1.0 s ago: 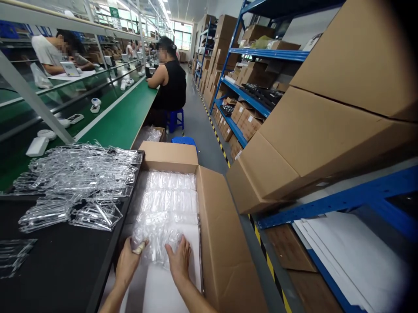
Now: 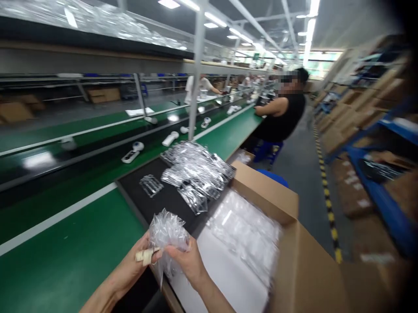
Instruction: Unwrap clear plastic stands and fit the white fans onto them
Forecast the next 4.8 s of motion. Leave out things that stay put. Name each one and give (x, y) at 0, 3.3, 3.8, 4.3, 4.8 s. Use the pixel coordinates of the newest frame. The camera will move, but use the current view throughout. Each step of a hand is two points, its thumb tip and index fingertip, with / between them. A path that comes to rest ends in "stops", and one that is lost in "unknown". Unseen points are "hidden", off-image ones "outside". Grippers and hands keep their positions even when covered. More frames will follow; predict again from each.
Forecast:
bundle of clear stands in plastic wrap: (168, 239) outside outside outside outside
left hand: (162, 248)/(165, 225) outside outside outside outside
right hand: (166, 248)/(166, 234) (8, 245)/(7, 242) (31, 255)/(47, 236) (40, 246)/(42, 250) (26, 239)/(20, 249)

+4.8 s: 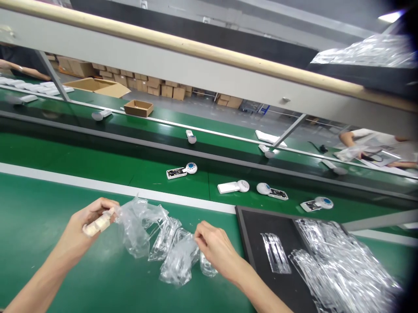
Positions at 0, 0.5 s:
left hand: (118, 215)/(116, 213) (142, 222)/(143, 225)
right hand: (201, 239)/(197, 246) (179, 242)/(175, 209)

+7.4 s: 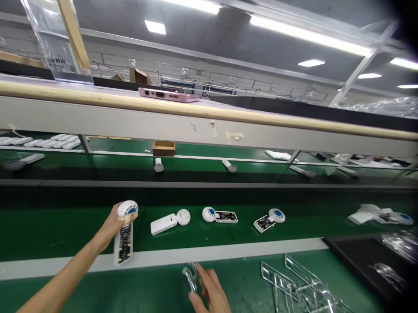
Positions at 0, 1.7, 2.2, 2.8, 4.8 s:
white fan with blue centre: (125, 230) hidden hidden (53, 238) hidden
white fan with blue centre: (170, 222) (170, 222) (163, 237) (148, 274) hidden
clear plastic stand: (192, 279) hidden hidden (47, 251) hidden
clear plastic stand: hidden hidden (282, 304) outside hidden
right hand: (196, 287)/(194, 262) (226, 295)/(223, 298) outside/(282, 306) outside (276, 284)/(271, 260)

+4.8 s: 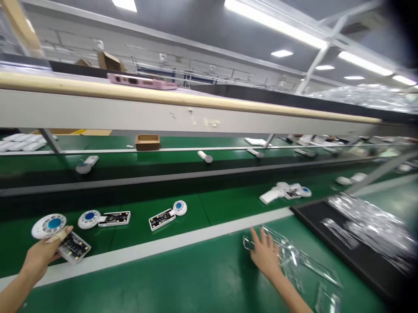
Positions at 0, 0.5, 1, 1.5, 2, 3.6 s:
white fan with blue centre: (104, 218) (91, 230) (66, 252) (145, 282) (152, 265) (164, 221)
white fan with blue centre: (168, 216) (168, 216) (168, 216) (168, 216) (168, 216) (94, 228)
clear plastic stand: hidden (213, 266) (198, 281) (166, 281) (160, 278) (171, 222)
clear plastic stand: hidden (181, 309) outside outside outside (182, 306)
right hand: (254, 247)/(250, 229) (201, 305)/(187, 287) (210, 293)/(190, 277) (166, 298)/(169, 258) (164, 294)/(166, 255) outside

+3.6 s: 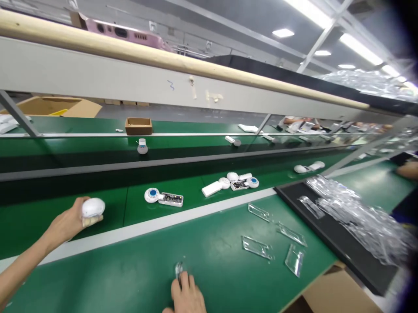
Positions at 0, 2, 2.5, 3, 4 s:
white fan with blue centre: (91, 210) (154, 197) (131, 194) stops
white fan with blue centre: (216, 186) (216, 186) (207, 190) (221, 204) (229, 252)
clear plastic stand: (180, 271) (161, 208) (132, 201) stops
clear plastic stand: (257, 248) (264, 249) (245, 243) (242, 242) (195, 242)
left hand: (97, 223)/(93, 204) (171, 193)/(164, 195) (195, 193)/(189, 186) (195, 189)/(191, 186) (188, 220)/(189, 210)
right hand: (171, 301)/(170, 289) (248, 243)/(244, 234) (251, 258)/(244, 250) (236, 243)/(230, 238) (193, 245)/(195, 219)

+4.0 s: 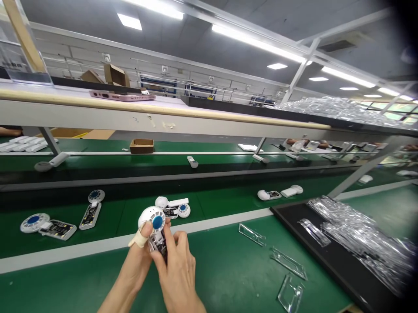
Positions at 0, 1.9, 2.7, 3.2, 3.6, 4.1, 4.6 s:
white fan with blue centre: (155, 231) (190, 198) stops
white fan with blue centre: (170, 203) hidden (162, 249) (159, 260) (144, 247) (128, 245) (118, 214)
clear plastic stand: (159, 243) (195, 201) stops
clear plastic stand: (252, 235) (248, 238) (213, 294) (173, 254) (149, 259) (139, 253) (126, 221)
right hand: (157, 247)/(164, 224) (249, 234)/(249, 235) outside/(202, 287) (171, 266)/(177, 243) (153, 269)/(158, 241) (154, 234)/(146, 246) (133, 208)/(130, 221)

